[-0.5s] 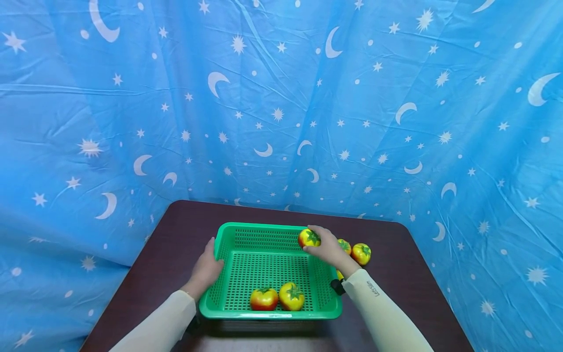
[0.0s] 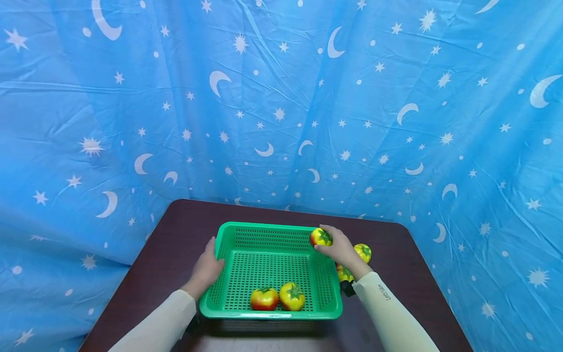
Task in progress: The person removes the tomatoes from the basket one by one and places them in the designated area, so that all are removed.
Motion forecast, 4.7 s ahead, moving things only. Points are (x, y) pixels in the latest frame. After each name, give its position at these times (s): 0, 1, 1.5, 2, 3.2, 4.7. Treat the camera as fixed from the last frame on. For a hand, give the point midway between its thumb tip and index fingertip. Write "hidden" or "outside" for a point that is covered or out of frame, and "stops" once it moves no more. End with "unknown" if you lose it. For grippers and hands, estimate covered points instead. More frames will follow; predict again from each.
yellow-red tomato: (321, 240) (341, 240) (350, 242) (361, 244) (369, 254) (368, 263)
right hand: (311, 236) (332, 237) (342, 239) (353, 241) (362, 254) (361, 263)

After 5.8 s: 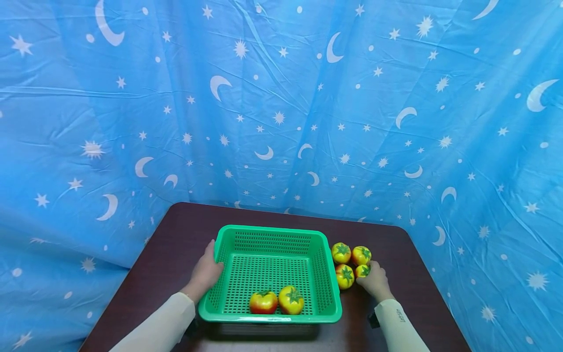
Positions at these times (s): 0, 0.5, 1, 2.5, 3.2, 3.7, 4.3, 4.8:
right hand: (358, 273) (357, 273) (358, 273) (359, 259) (347, 247) (338, 242) (318, 239) (297, 246)

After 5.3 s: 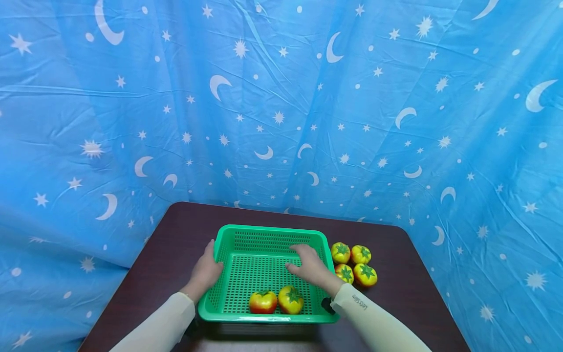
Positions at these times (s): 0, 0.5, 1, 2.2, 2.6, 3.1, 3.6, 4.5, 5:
yellow-red tomato: (263, 303) (263, 303) (263, 303) (263, 303) (263, 303) (262, 303) (262, 302) (266, 296) (271, 288)
right hand: (281, 257) (273, 261) (265, 269) (251, 287) (250, 296) (249, 302) (250, 303) (256, 296) (260, 288)

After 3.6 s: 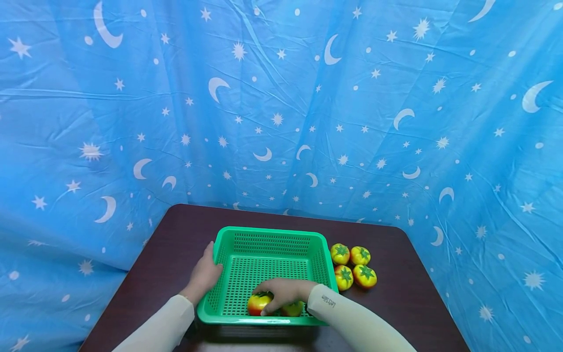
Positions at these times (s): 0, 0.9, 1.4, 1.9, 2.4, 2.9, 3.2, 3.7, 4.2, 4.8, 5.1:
yellow-red tomato: (261, 304) (266, 297) (270, 289) (277, 283) (286, 275) (299, 267) (306, 264) (320, 261) (329, 260) (341, 262) (347, 266)
right hand: (250, 305) (255, 298) (260, 290) (267, 283) (277, 275) (291, 266) (298, 264) (312, 260) (323, 260) (335, 262) (341, 265)

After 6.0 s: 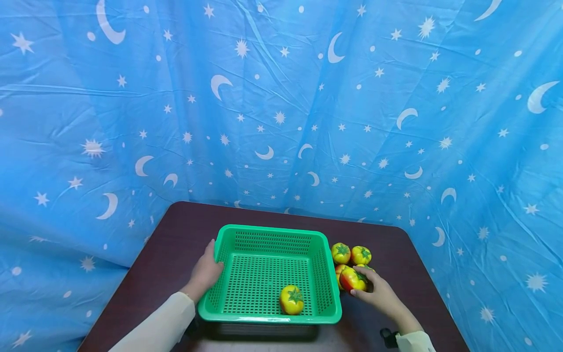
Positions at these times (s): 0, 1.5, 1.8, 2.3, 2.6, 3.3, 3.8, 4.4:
yellow-red tomato: (353, 281) (349, 298) (347, 298) (346, 297) (345, 299) stops
right hand: (345, 279) (336, 299) (335, 299) (333, 298) (333, 300) (333, 300) (334, 300) (341, 275)

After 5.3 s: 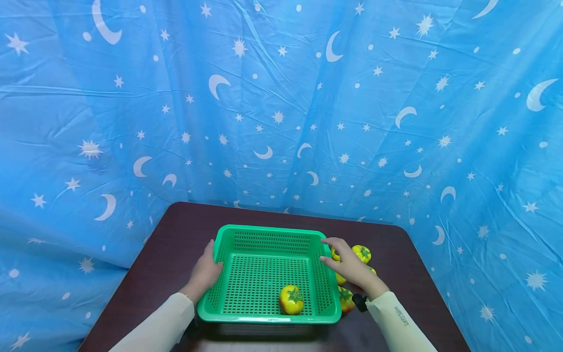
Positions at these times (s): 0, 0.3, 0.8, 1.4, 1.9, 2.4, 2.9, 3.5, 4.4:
yellow-red tomato: (291, 299) (291, 299) (291, 299) (291, 299) (291, 299) (291, 299) (290, 300) (290, 295) (306, 276)
right hand: (314, 250) (301, 250) (292, 252) (277, 267) (276, 284) (273, 296) (273, 299) (275, 297) (291, 274)

